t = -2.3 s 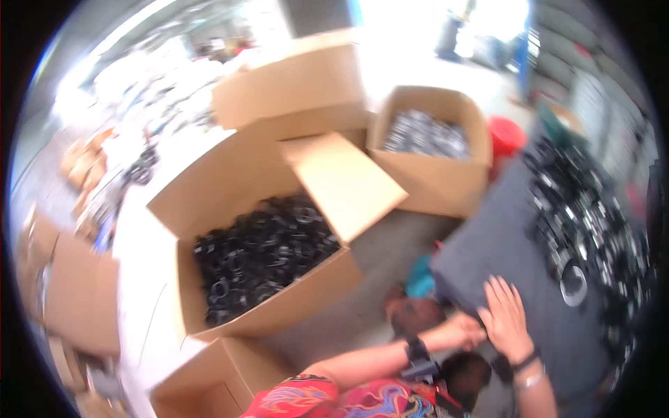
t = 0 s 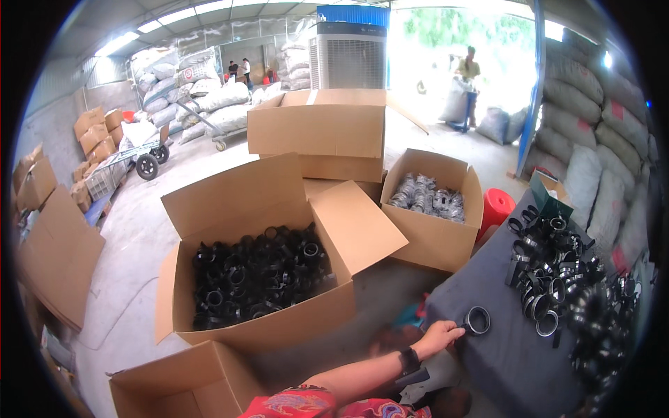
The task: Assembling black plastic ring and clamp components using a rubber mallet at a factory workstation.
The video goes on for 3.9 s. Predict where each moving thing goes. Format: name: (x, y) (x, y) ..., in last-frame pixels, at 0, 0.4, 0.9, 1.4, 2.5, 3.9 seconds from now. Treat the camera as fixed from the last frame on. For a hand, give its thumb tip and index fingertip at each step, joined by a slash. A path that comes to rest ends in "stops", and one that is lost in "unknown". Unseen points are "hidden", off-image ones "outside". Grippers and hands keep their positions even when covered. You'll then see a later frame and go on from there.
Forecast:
rubber mallet with amber head: hidden hidden (561, 343) (492, 320) (463, 312) (554, 368)
black ring clamp with metal band: (478, 320) (480, 322) (463, 313) (464, 314) (463, 313) (542, 289)
left hand: (464, 330)/(455, 340) (461, 330)/(455, 340) (447, 324)/(442, 333) (447, 326)/(442, 336) (447, 327)/(442, 338) (534, 281)/(526, 292)
right hand: (561, 414)/outside (573, 417)/outside (530, 385)/(563, 353) (490, 356)/(508, 324) (476, 355)/(476, 321) (539, 376)/(548, 367)

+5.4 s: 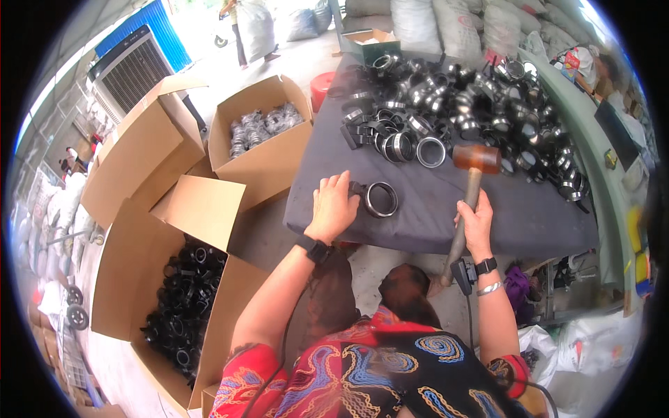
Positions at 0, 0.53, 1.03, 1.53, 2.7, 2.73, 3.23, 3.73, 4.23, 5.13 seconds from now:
rubber mallet with amber head: (473, 186) (464, 187) (335, 162) (362, 173) (317, 179) (314, 165) (356, 202) (477, 190) stops
black ring clamp with metal band: (380, 199) (315, 207) (317, 212) (319, 210) (319, 212) (319, 212) (316, 210) (382, 155) hidden hidden
black ring clamp with metal band: (431, 153) (431, 153) (431, 153) (431, 153) (431, 153) (431, 153) (431, 153) (431, 153) (431, 153) (450, 146)
left hand: (354, 197)/(350, 174) (308, 228)/(311, 237) (312, 238)/(319, 247) (314, 238)/(321, 247) (315, 235)/(321, 244) (314, 235)/(321, 244) (310, 236)/(317, 246) (359, 160)/(359, 176) (433, 176)/(432, 174) (438, 142)/(439, 133)
right hand: (460, 203)/(466, 187) (454, 210)/(459, 186) (348, 195)/(336, 141) (368, 204)/(370, 153) (329, 192)/(314, 154) (328, 185)/(314, 144) (364, 228)/(363, 185) (466, 206)/(479, 182) stops

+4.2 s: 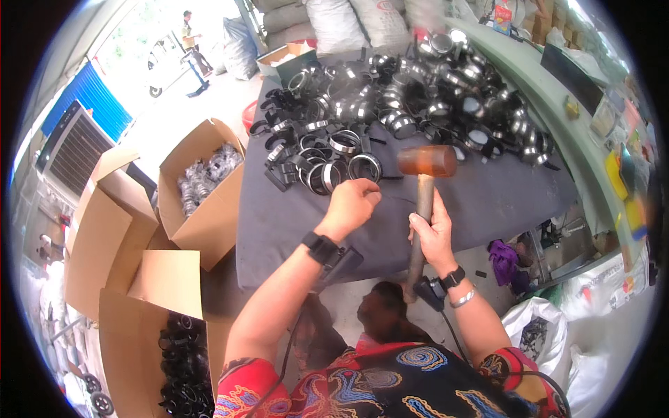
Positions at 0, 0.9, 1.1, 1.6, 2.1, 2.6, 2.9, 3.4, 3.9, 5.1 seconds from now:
rubber mallet with amber head: (425, 193) (429, 194) (420, 190) (432, 194) (424, 191) (291, 242) (295, 239) (313, 257) (259, 278) (410, 196)
black ring clamp with metal band: (364, 169) (386, 158) (365, 164) (326, 233) (281, 259) (284, 263) (280, 259) (277, 261) (276, 263) (277, 233)
left hand: (376, 195)/(376, 191) (372, 157)/(371, 146) (359, 152)/(349, 157) (328, 230)/(311, 223) (282, 275)/(270, 281) (284, 288)/(290, 296) (285, 287)/(292, 294) (282, 286)/(288, 294) (283, 282)/(291, 291) (274, 255)/(281, 265)
right hand: (413, 216)/(427, 183) (416, 216)/(432, 184) (407, 215)/(425, 184) (422, 205)/(431, 177) (414, 214)/(421, 182) (304, 272)/(288, 220) (304, 265)/(295, 227) (325, 284)/(316, 236) (287, 296)/(250, 264) (401, 219)/(410, 183)

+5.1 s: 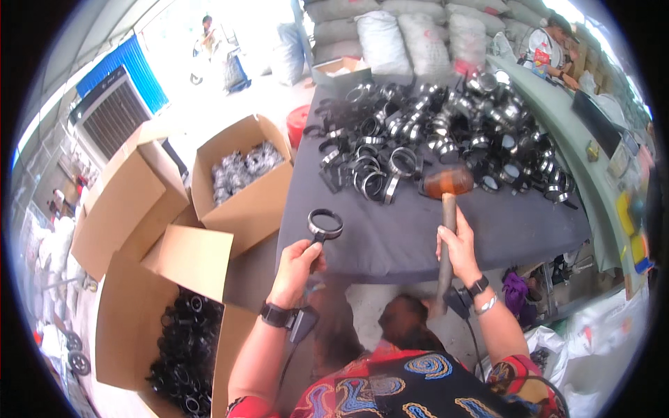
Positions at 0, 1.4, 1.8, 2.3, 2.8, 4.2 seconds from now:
rubber mallet with amber head: (448, 209) (452, 205) (459, 213) (459, 209) (458, 207) (349, 208)
black ring clamp with metal band: hidden hidden hidden (379, 236) (370, 242) (306, 252)
left hand: (318, 245)/(323, 255) (366, 175)/(366, 167) (382, 176)/(377, 173) (370, 233)/(362, 225) (360, 253)/(354, 233) (306, 277)/(312, 285)
right hand: (439, 229)/(449, 199) (440, 224)/(454, 198) (449, 227)/(462, 200) (450, 221)/(461, 197) (448, 218)/(459, 194) (353, 236)/(351, 184)

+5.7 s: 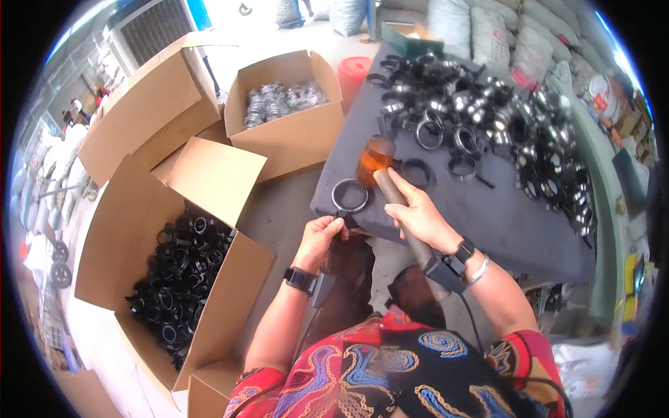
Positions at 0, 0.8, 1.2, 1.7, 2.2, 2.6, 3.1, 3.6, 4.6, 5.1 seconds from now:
rubber mallet with amber head: (389, 188) (492, 201) (494, 196) (472, 189) (400, 200) (410, 224) (374, 217) (371, 182) (495, 203) (496, 205)
black ring clamp with metal band: (350, 195) (442, 67) hidden hidden hidden hidden hidden hidden hidden hidden
black ring clamp with metal band: (416, 173) (416, 173) (413, 168) (363, 195) (359, 206) (359, 199) (358, 202) (356, 203) (470, 52) hidden
left hand: (340, 221)/(343, 231) (424, 50)/(418, 60) (373, 169)/(373, 165) (343, 215)/(347, 229) (350, 229)/(355, 241) (351, 220)/(356, 233) (352, 225)/(357, 237) (347, 230)/(350, 241) (439, 48)/(438, 59) (405, 143)/(404, 137)
right hand: (389, 210)/(390, 169) (479, 218)/(493, 194) (478, 216)/(493, 192) (461, 215)/(470, 182) (399, 217)/(406, 180) (409, 252)/(414, 209) (385, 245)/(377, 195) (380, 204)/(372, 165) (482, 220)/(495, 198) (482, 222)/(496, 199)

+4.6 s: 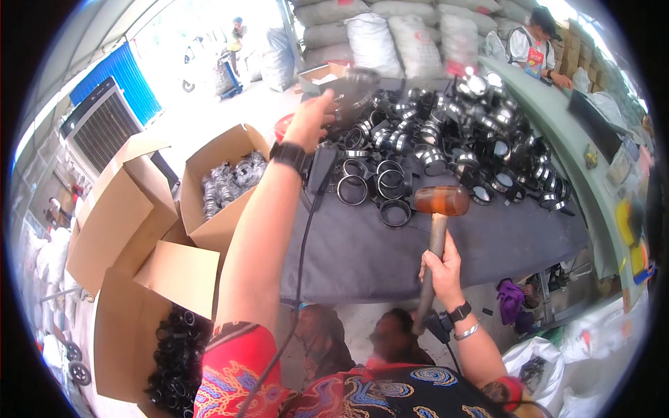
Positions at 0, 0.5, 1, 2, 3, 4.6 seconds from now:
rubber mallet with amber head: (438, 230) (440, 232) (437, 226) (327, 235) (275, 274) (446, 232)
black ring clamp with metal band: (352, 189) (352, 189) (312, 261) (296, 275) (294, 273) (347, 131)
left hand: (329, 97)/(336, 106) (337, 200)/(335, 193) (311, 277)/(302, 280) (301, 296)/(308, 303) (301, 294)/(307, 303) (324, 133)/(331, 145)
right hand: (427, 254)/(438, 224) (429, 256)/(440, 224) (428, 251)/(437, 220) (334, 265)/(333, 216) (294, 295)/(268, 254) (435, 253)/(444, 224)

